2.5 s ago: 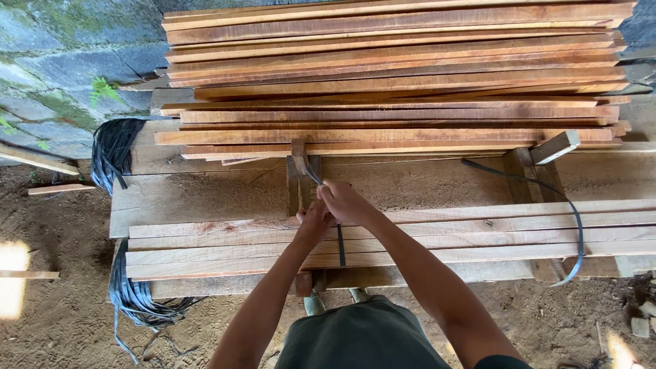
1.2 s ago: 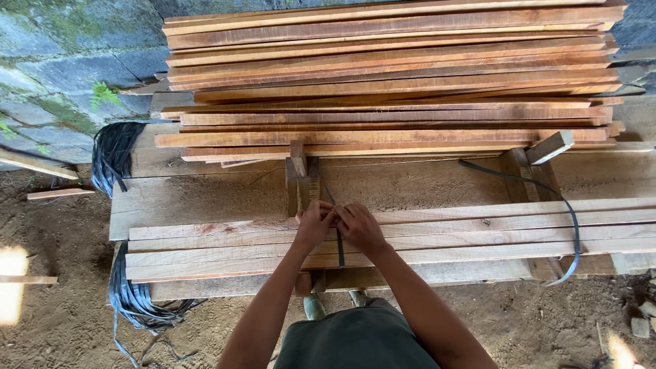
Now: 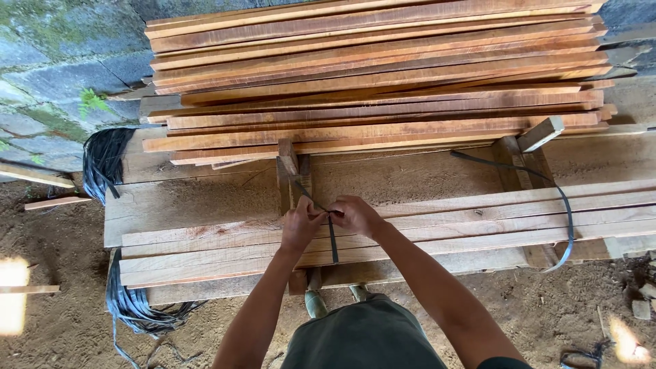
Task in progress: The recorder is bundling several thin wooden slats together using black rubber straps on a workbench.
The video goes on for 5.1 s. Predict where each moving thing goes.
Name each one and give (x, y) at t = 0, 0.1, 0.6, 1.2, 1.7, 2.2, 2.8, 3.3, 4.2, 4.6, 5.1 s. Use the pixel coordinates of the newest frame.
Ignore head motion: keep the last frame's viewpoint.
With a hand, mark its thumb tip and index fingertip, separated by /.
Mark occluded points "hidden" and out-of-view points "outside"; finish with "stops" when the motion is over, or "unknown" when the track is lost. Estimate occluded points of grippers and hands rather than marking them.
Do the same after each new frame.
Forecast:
left hand: (329, 216)/(313, 214) (328, 215)/(313, 215) (318, 213)/(313, 210) (330, 217)/(324, 216) (326, 216)/(320, 216) (323, 222)/(318, 220) (325, 215)/(322, 214) (324, 218)/(321, 221) (326, 219)/(326, 222) (321, 216)/(322, 225) (320, 217)/(316, 227)
right hand: (331, 217)/(328, 213) (329, 217)/(326, 213) (330, 214)/(331, 214) (331, 212)/(332, 216) (330, 213)/(331, 210) (334, 206)/(332, 203) (332, 205)/(342, 208) (324, 200)/(332, 203) (328, 193)/(330, 198) (320, 178)/(328, 185) (323, 181)/(324, 186)

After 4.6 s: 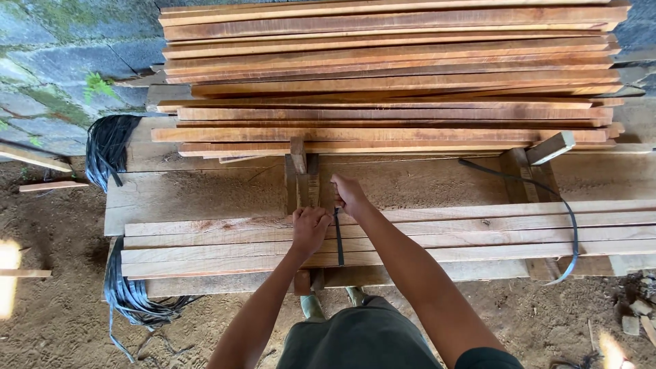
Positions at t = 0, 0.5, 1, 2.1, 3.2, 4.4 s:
left hand: (332, 216)/(331, 224) (331, 216)/(326, 227) (309, 219)/(314, 207) (367, 192)/(364, 186) (433, 230)/(417, 206) (508, 261)/(522, 223)
right hand: (331, 178)/(339, 185) (332, 181)/(333, 186) (366, 188)/(366, 187) (401, 227)/(404, 206) (526, 207)/(536, 201) (511, 210)/(521, 208)

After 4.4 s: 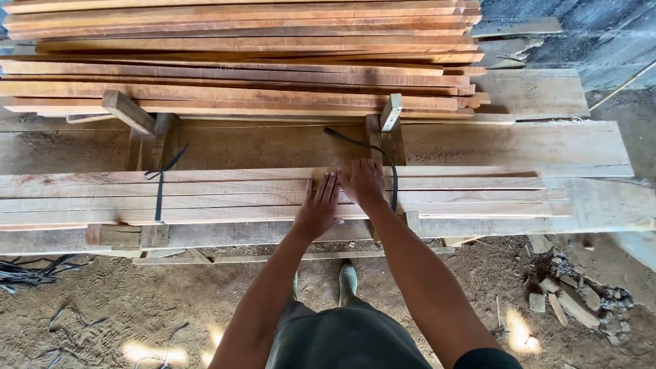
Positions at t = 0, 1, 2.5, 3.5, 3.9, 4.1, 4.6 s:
black rubber strap: (394, 172) (404, 175) (397, 204) (397, 195) (377, 203) (380, 209) (376, 203)
left hand: (335, 222)/(338, 182) (335, 220)/(338, 191) (351, 204)/(346, 203) (354, 236)/(353, 233) (368, 242)/(369, 233) (361, 243)/(366, 231) (362, 236)/(361, 231)
right hand: (340, 172)/(354, 172) (398, 147)/(393, 141) (368, 163)/(362, 159) (375, 166)/(374, 161) (376, 198)/(375, 196) (383, 209)/(378, 210) (381, 209)/(376, 197)

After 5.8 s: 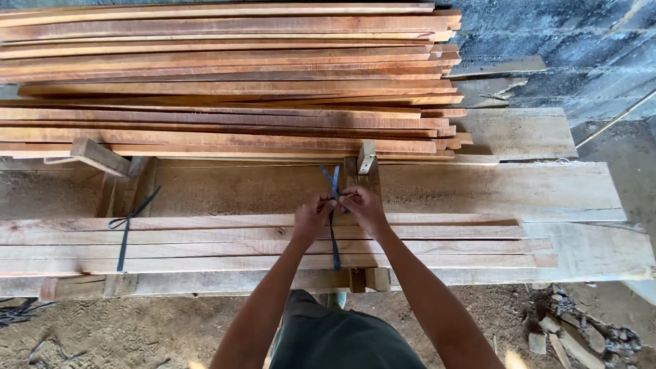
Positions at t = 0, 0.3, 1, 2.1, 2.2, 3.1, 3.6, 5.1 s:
left hand: (334, 198)/(330, 196) (339, 202)/(330, 202) (339, 214)/(328, 210) (330, 201)/(323, 225) (330, 197)/(325, 223) (332, 201)/(330, 219) (332, 206)/(326, 222) (334, 213)/(323, 234)
right hand: (337, 199)/(339, 193) (338, 202)/(335, 195) (342, 195)/(342, 199) (343, 209)/(342, 205) (342, 211)/(341, 206) (332, 203)/(334, 198) (348, 187)/(349, 188) (341, 191)/(348, 193)

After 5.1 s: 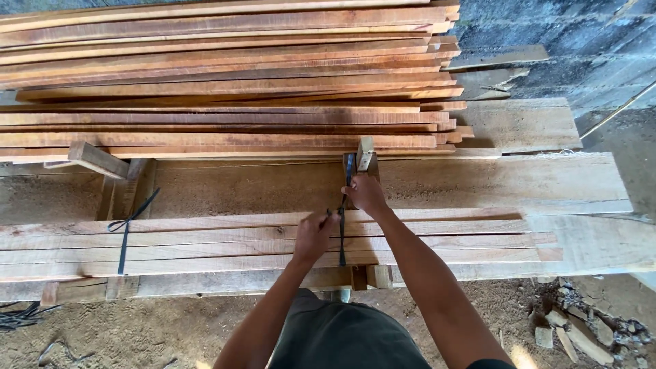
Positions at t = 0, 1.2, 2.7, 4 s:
black rubber strap: (342, 214) (335, 234) stops
left hand: (338, 212)/(328, 234) (327, 214)/(331, 235) (325, 209)/(327, 233) (323, 208)/(328, 232)
right hand: (345, 190)/(352, 191) (341, 171)/(342, 182) (322, 175)/(327, 187) (317, 180)/(324, 191)

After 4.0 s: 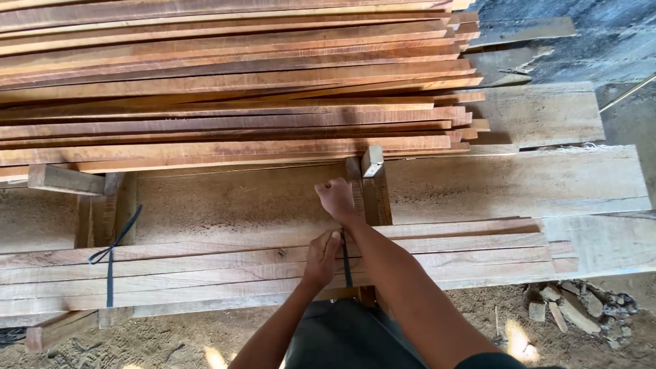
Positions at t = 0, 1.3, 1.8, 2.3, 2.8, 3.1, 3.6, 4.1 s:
left hand: (334, 228)/(340, 253) (332, 229)/(337, 253) (330, 222)/(339, 238) (331, 229)/(338, 253) (331, 226)/(334, 250) (339, 229)/(341, 246) (335, 204)/(334, 214) (330, 199)/(331, 199)
right hand: (321, 185)/(330, 198) (310, 193)/(322, 200) (323, 184)/(332, 197) (321, 183)/(329, 195) (317, 184)/(325, 196) (334, 177)/(341, 192) (364, 211)/(360, 214) (350, 245)/(343, 228)

